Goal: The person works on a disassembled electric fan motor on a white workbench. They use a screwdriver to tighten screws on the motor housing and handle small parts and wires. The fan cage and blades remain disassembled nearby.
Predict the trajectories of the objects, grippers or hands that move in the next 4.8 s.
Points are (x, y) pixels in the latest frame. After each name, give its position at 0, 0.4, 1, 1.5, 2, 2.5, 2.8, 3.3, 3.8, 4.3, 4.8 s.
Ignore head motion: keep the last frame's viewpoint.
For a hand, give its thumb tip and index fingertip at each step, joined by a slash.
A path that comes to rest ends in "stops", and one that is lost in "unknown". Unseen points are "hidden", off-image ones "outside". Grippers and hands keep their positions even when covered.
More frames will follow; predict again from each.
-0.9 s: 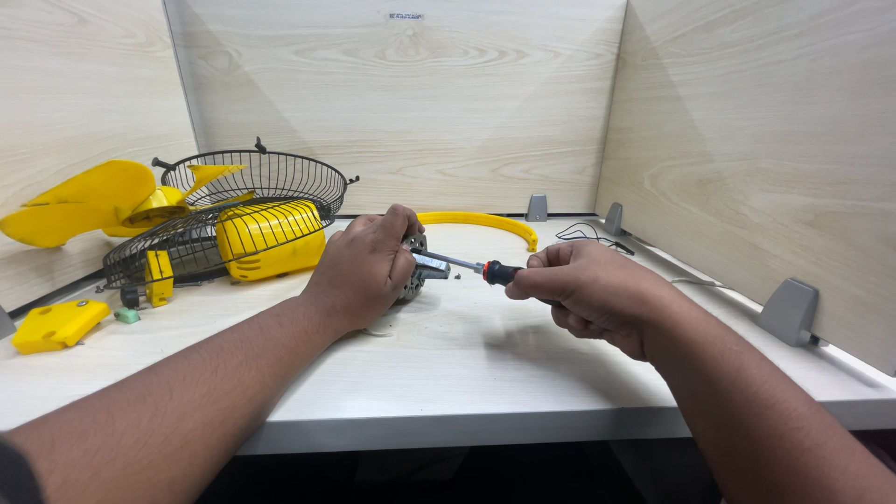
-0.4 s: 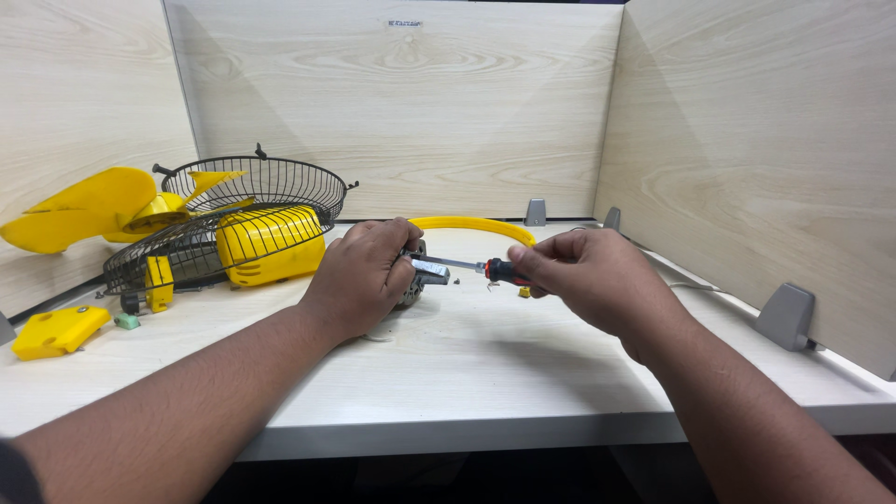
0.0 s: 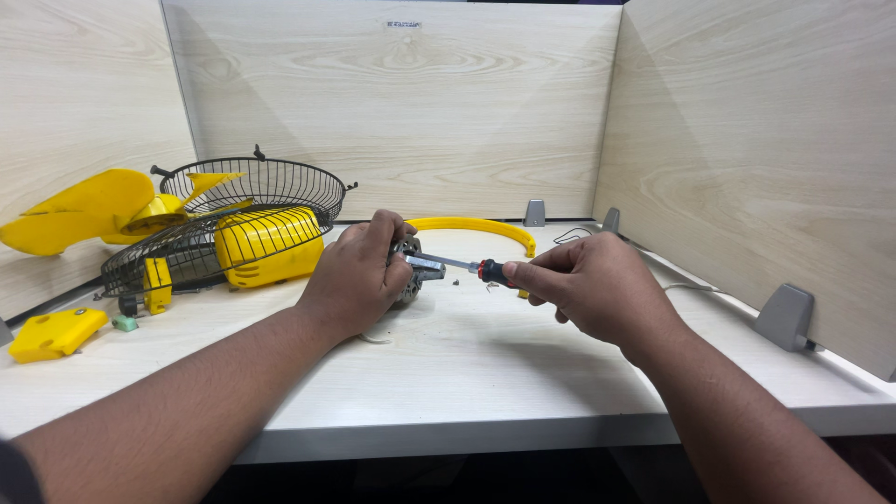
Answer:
left hand: (396, 259)/(398, 236) (407, 266)/(409, 248) (409, 267)/(404, 231) (407, 270)/(406, 236) (408, 270)/(407, 236) (410, 269)/(406, 236) (409, 270)/(407, 235) stops
right hand: (503, 279)/(528, 294) (514, 285)/(536, 268) (495, 300)/(529, 287) (505, 274)/(527, 288) (510, 264)/(526, 279) (505, 266)/(530, 282) (505, 282)/(536, 294) (496, 274)/(532, 290) (501, 294)/(532, 287) (514, 293)/(538, 272) (496, 298)/(515, 262)

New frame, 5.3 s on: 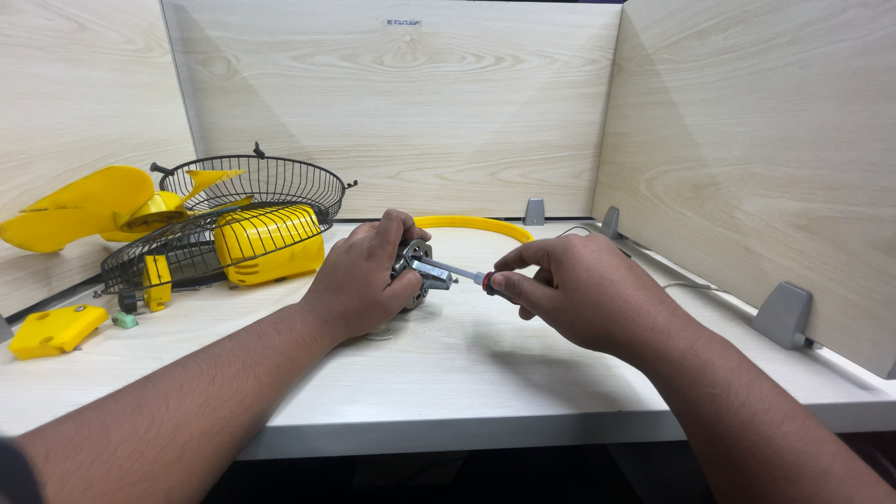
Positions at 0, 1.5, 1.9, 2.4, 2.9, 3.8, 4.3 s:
metal fan motor: (409, 274) (407, 271) (408, 275) (408, 276) (406, 278) (389, 262) (382, 245)
red and black screwdriver: (490, 283) (483, 279) (477, 262) (484, 282) (470, 288) (526, 234) (529, 262)
left hand: (409, 275)/(410, 236) (416, 279)/(405, 232) (414, 278)/(407, 234) (417, 277)/(409, 236) (412, 278)/(403, 238) (378, 226)/(367, 205) (355, 221)/(370, 216)
right hand: (487, 295)/(503, 285) (486, 294)/(495, 291) (493, 289)/(485, 256) (482, 285)/(490, 300) (459, 289)/(479, 316) (525, 251)/(533, 234) (533, 273)/(531, 253)

